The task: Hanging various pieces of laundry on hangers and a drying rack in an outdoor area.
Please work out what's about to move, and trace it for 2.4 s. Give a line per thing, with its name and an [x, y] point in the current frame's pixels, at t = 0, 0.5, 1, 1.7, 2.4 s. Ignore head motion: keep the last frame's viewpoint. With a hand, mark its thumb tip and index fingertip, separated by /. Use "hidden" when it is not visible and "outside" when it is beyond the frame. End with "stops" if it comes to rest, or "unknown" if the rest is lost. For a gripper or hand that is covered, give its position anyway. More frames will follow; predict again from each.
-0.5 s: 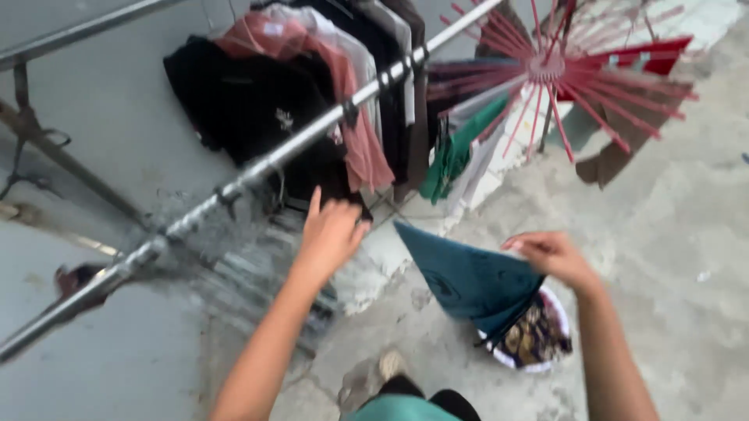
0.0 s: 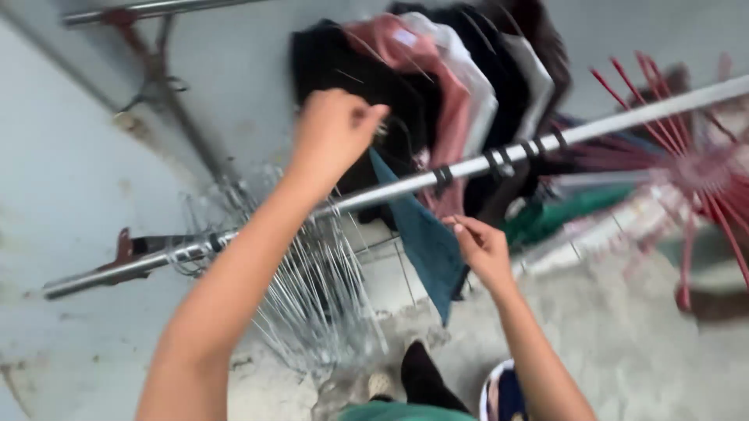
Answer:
teal printed garment on a wire hanger: [426, 243] [353, 173] [336, 122] [359, 126] [348, 103]
left hand: [383, 111]/[364, 120] [350, 58]/[351, 68] outside outside [435, 42]/[430, 45]
right hand: [455, 236]/[446, 230] [442, 228]/[439, 214] [407, 36]/[420, 41] [432, 26]/[431, 28] [450, 43]/[439, 37]

